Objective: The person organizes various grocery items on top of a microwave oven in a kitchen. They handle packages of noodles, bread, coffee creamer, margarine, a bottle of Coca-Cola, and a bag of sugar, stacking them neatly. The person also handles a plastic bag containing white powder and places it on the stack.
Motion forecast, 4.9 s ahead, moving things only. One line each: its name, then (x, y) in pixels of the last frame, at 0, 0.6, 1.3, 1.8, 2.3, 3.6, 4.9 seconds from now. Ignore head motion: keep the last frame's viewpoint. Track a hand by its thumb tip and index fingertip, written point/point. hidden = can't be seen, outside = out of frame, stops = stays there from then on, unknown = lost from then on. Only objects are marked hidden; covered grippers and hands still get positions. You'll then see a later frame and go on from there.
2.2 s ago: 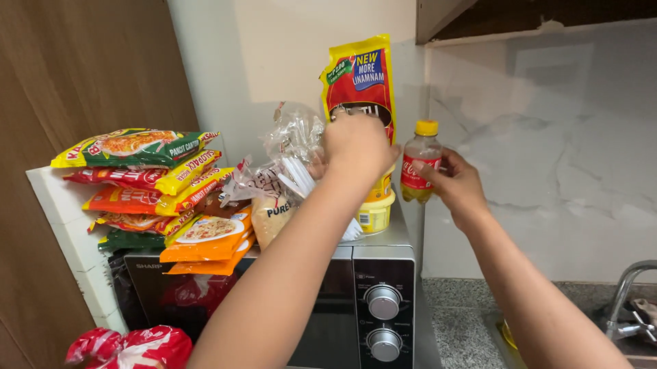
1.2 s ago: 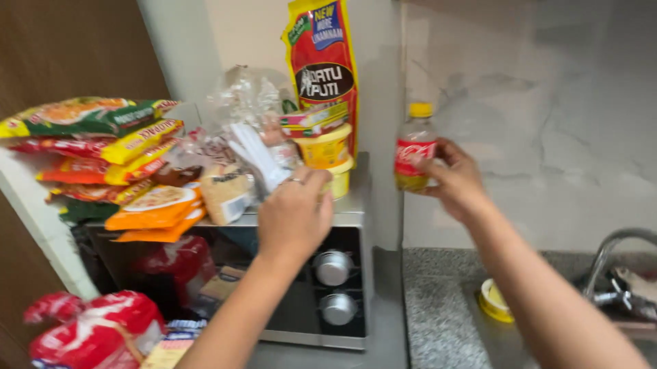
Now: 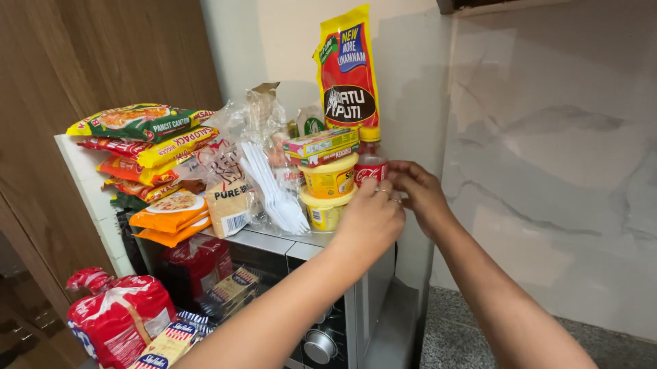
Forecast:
small Coca-Cola bottle with yellow cap: (371, 167) (374, 168) (365, 163) (285, 189) (251, 208) (235, 208) (235, 208)
clear bag of white plastic cutlery: (269, 176) (269, 176) (269, 176) (276, 178) (161, 121) (210, 148) (191, 177)
left hand: (396, 208)/(395, 208) (408, 253)/(406, 250) (228, 134)/(184, 103) (216, 141)/(223, 132) (65, 61)/(40, 27) (116, 147)/(117, 156) (155, 307)/(165, 278)
right hand: (391, 176)/(390, 165) (374, 191)/(386, 166) (352, 200)/(368, 173) (276, 229)/(297, 203) (237, 242)/(271, 221) (175, 165)/(190, 153) (302, 228)/(323, 207)

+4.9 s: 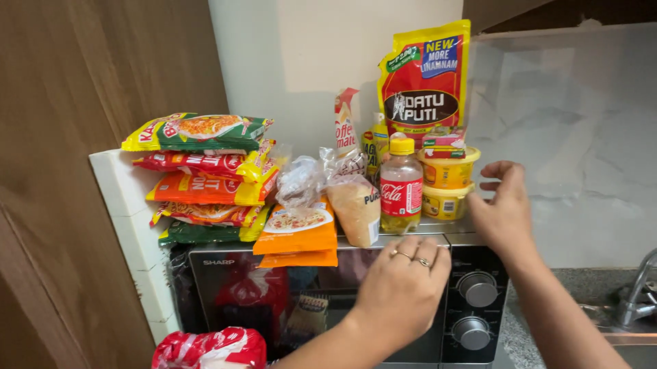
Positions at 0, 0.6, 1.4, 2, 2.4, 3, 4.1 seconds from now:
left hand: (437, 273)/(438, 244) (457, 251)/(444, 234) (469, 258)/(458, 227) (429, 265)/(416, 235) (429, 313)/(421, 271) outside outside
right hand: (475, 193)/(494, 171) (464, 216)/(478, 171) (470, 211)/(486, 169) (472, 215)/(491, 174) (494, 204)/(509, 167) outside outside

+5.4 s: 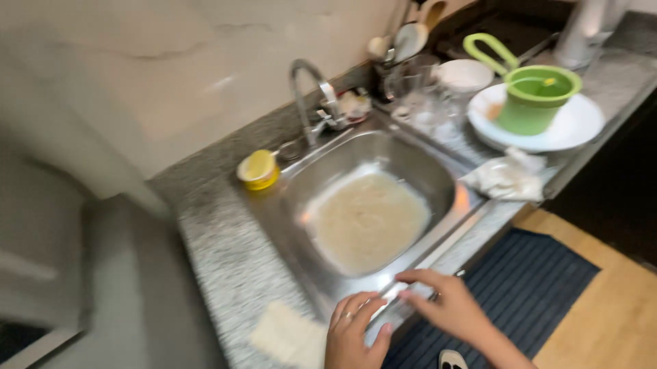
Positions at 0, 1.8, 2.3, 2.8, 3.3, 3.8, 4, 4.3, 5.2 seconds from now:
knotted plastic bag of white powder: (508, 177) (184, 354) outside outside hidden outside outside outside outside
left hand: (387, 329)/(386, 305) (184, 352)/(161, 351) outside unknown

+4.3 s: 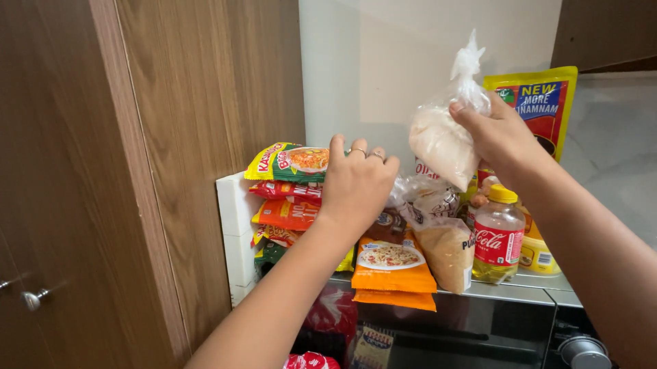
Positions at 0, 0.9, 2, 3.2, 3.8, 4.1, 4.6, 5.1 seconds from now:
clear bag of white plastic cutlery: (411, 192) (403, 158) (398, 168) (395, 181) (398, 156) (400, 143) (403, 120) (420, 113)
knotted plastic bag of white powder: (448, 138) (418, 165) (440, 144) (443, 154) (436, 176) (450, 172) (454, 157) (433, 182)
brown sachet pack: (386, 223) (386, 223) hidden (373, 219) (380, 253) (388, 247) (401, 245) (401, 245)
left hand: (381, 164)/(383, 169) (381, 171)/(390, 155) (404, 207)/(410, 217) (396, 252)/(390, 251) (390, 192)/(395, 161) (393, 166)/(397, 165) (380, 122)/(370, 110) (398, 138)/(387, 122)
right hand: (449, 105)/(458, 103) (407, 170)/(429, 137) (428, 148)/(457, 124) (438, 156)/(463, 132) (423, 176)/(447, 147) (436, 175)/(450, 150) (467, 147)/(463, 130) (437, 166)/(436, 147)

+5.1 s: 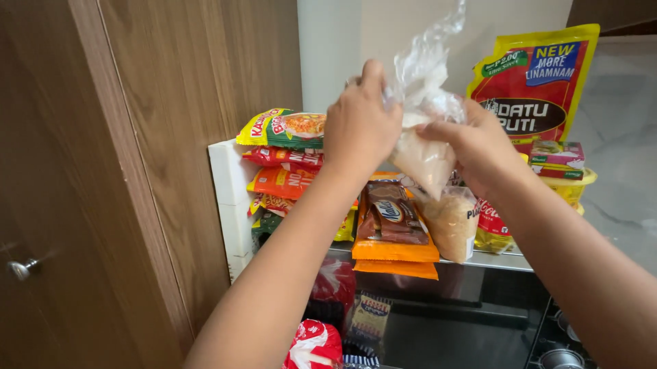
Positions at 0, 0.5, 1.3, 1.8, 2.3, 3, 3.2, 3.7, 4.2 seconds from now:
clear bag of white plastic cutlery: (414, 72) (413, 76) (411, 73) (414, 72) (422, 81) (391, 48) (390, 53) (389, 54) (398, 64)
knotted plastic bag of white powder: (426, 149) (416, 171) (414, 174) (411, 177) (410, 175) (390, 122) (389, 130) (383, 133) (389, 140)
brown sachet pack: (391, 213) (391, 213) (391, 213) (391, 213) (391, 213) (378, 197) (368, 198) (371, 189) (411, 199)
left hand: (390, 101)/(379, 83) (413, 118)/(397, 108) (430, 110)/(399, 113) (434, 118)/(404, 114) (402, 114)/(399, 97) (364, 71)/(368, 32) (365, 83)/(370, 46) (360, 83)/(366, 45) (366, 87)/(373, 59)
right hand: (430, 132)/(431, 110) (412, 140)/(417, 129) (390, 146)/(417, 131) (384, 149)/(411, 128) (384, 153)/(411, 126) (366, 243)/(354, 223) (379, 226)/(385, 213) (389, 199)/(390, 195) (418, 166)/(436, 171)

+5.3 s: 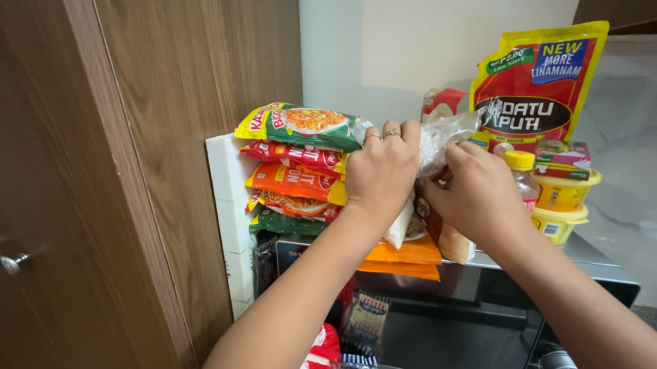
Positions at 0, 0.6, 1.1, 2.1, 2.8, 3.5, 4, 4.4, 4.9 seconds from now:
clear bag of white plastic cutlery: (436, 138) (431, 121) (357, 155) stops
knotted plastic bag of white powder: (402, 210) (396, 209) (389, 195) (381, 186) (384, 183) (384, 193) stops
brown sachet pack: (429, 210) (417, 197) stops
pair of orange food packets: (402, 252) (402, 252) (402, 252) (414, 243) (416, 237) (386, 243) (359, 238) stops
left hand: (396, 132)/(400, 139) (399, 138)/(399, 133) (347, 190)/(343, 181) (401, 249)/(405, 240) (402, 236)/(403, 235) (344, 214)/(338, 203) (329, 246)/(331, 239) (331, 247)/(332, 244) (337, 221)/(341, 208)
right hand: (426, 187)/(452, 178) (433, 159)/(454, 88) (411, 133)/(391, 132) (426, 160)/(372, 155) (422, 162)/(387, 160) (439, 165)/(393, 120) (388, 262)/(367, 229) (377, 256)/(363, 228) (372, 273)/(367, 242)

